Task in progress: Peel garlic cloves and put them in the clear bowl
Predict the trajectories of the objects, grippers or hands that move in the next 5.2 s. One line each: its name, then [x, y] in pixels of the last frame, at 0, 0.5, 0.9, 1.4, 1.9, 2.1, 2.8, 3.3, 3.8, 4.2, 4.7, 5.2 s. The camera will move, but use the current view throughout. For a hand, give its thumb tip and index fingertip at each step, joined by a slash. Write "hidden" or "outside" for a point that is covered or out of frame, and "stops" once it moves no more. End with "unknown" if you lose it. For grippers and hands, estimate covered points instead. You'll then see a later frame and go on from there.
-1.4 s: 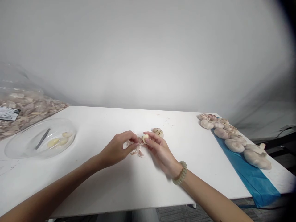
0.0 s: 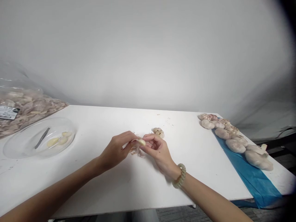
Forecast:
left hand: [136, 141]/[139, 144] [136, 141]/[138, 145] [137, 140]/[138, 146] [137, 142]/[138, 148] [136, 141]/[137, 146] [136, 144]/[140, 145] [135, 146]/[138, 149] [136, 143]/[135, 148] [127, 126]/[127, 130] [132, 138]/[136, 139] [139, 145]/[140, 142] [137, 143]/[137, 139]
right hand: [141, 145]/[144, 140] [143, 144]/[142, 140] [144, 144]/[141, 138] [145, 146]/[141, 139] [145, 144]/[140, 137] [145, 139]/[138, 143] [143, 147]/[140, 142] [143, 148]/[141, 142] [147, 143]/[140, 133] [146, 142]/[140, 134] [143, 144]/[138, 136] [145, 139]/[137, 139]

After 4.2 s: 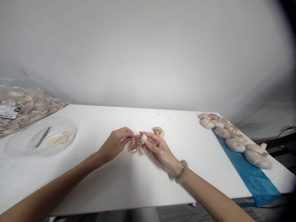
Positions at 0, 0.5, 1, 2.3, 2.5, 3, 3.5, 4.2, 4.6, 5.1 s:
left hand: [132, 137]/[136, 139] [139, 144]/[140, 141] [137, 142]/[137, 138] [138, 140]/[138, 141] [138, 141]/[138, 138] [140, 144]/[140, 141] [138, 139]/[138, 139] [137, 139]/[137, 139] [136, 139]/[136, 140] [135, 138]/[136, 142]
right hand: [146, 141]/[141, 133] [143, 143]/[139, 135] [146, 138]/[138, 138] [146, 137]/[143, 143] [148, 135]/[145, 142] [145, 137]/[142, 144] [143, 140]/[141, 146] [143, 142]/[139, 144] stops

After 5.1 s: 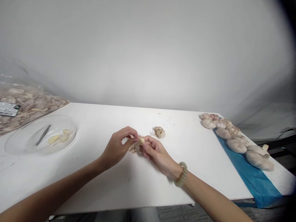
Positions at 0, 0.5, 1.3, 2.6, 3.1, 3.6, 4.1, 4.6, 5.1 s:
pale peeled garlic clove: [142, 141] [142, 141] [141, 141] [131, 130] [62, 130] [60, 132] [58, 135] stops
partial garlic bulb: [160, 132] [160, 132] [160, 132] [160, 132] [160, 132] [159, 132] [145, 143] [143, 145] [143, 145]
left hand: [136, 137]/[137, 141] [137, 138]/[137, 140] [135, 135]/[136, 138] [132, 132]/[132, 127] [64, 128]/[55, 124] unknown
right hand: [144, 141]/[140, 144] [144, 142]/[140, 143] [144, 141]/[142, 147] [145, 144]/[144, 133] [163, 129]/[161, 122] [157, 134]/[158, 127] [145, 147]/[143, 134] [143, 149]/[139, 137] [142, 149]/[140, 139]

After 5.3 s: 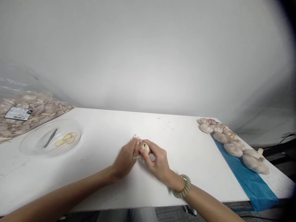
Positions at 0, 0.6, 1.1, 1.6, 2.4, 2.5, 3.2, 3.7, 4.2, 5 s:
partial garlic bulb: [144, 147] [145, 148] [158, 134] stops
pinkish unpeeled garlic clove: hidden [136, 139] [135, 136] [141, 144] [142, 146] [142, 146] [135, 128] [149, 129] [149, 131] [148, 134]
garlic clove with papery skin: hidden [138, 142] [139, 138] [145, 146] [145, 149] [146, 148] [151, 139] [155, 134] [147, 138] [145, 142]
left hand: [138, 143]/[139, 150] [133, 136]/[135, 146] [139, 139]/[140, 137] [144, 147]/[144, 144] [142, 144]/[142, 152] [142, 143]/[140, 151] [138, 130]/[140, 128] [150, 133]/[152, 128] [143, 139]/[144, 134] [141, 141]/[141, 143]
right hand: [143, 151]/[141, 142] [143, 153]/[143, 140] [156, 136]/[156, 132] [142, 150]/[143, 151] [146, 142]/[147, 158] [146, 141]/[149, 156] [153, 131]/[148, 141] [157, 131]/[156, 130] [151, 134]/[149, 141] [146, 141]/[145, 144]

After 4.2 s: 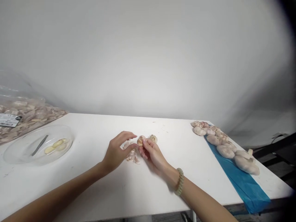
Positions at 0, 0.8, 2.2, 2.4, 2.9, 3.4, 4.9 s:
garlic clove with papery skin: [141, 141] [138, 145] [140, 147] [140, 147] [139, 146] [139, 145] [142, 141]
left hand: [136, 142]/[137, 138] [134, 145]/[135, 147] stops
right hand: [144, 138]/[142, 145] [139, 145]/[139, 148] [139, 148]/[140, 150] [139, 148]/[141, 150] [141, 144]/[137, 150] [139, 146]/[136, 146] [144, 140]/[143, 144]

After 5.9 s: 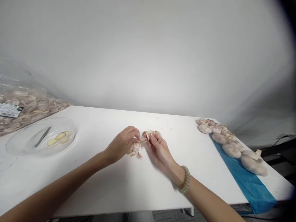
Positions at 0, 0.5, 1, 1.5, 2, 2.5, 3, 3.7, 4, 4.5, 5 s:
garlic clove with papery skin: [149, 134] [150, 135] [152, 134] [144, 141] [144, 141] [144, 143] [145, 142] [144, 143] [144, 140] [147, 137] [148, 136]
left hand: [136, 138]/[139, 143] [136, 139]/[139, 143] [134, 138]/[136, 142] [136, 135]/[140, 135] [141, 140]/[142, 142] [138, 140]/[140, 144] stops
right hand: [152, 134]/[149, 135] [151, 135]/[151, 130] [153, 133]/[152, 128] [146, 140]/[142, 135] [144, 145]/[144, 140] [143, 146]/[143, 143] [143, 144]/[145, 143] [144, 144]/[144, 142] [145, 141]/[144, 140] [151, 135]/[148, 134] [152, 133]/[149, 134]

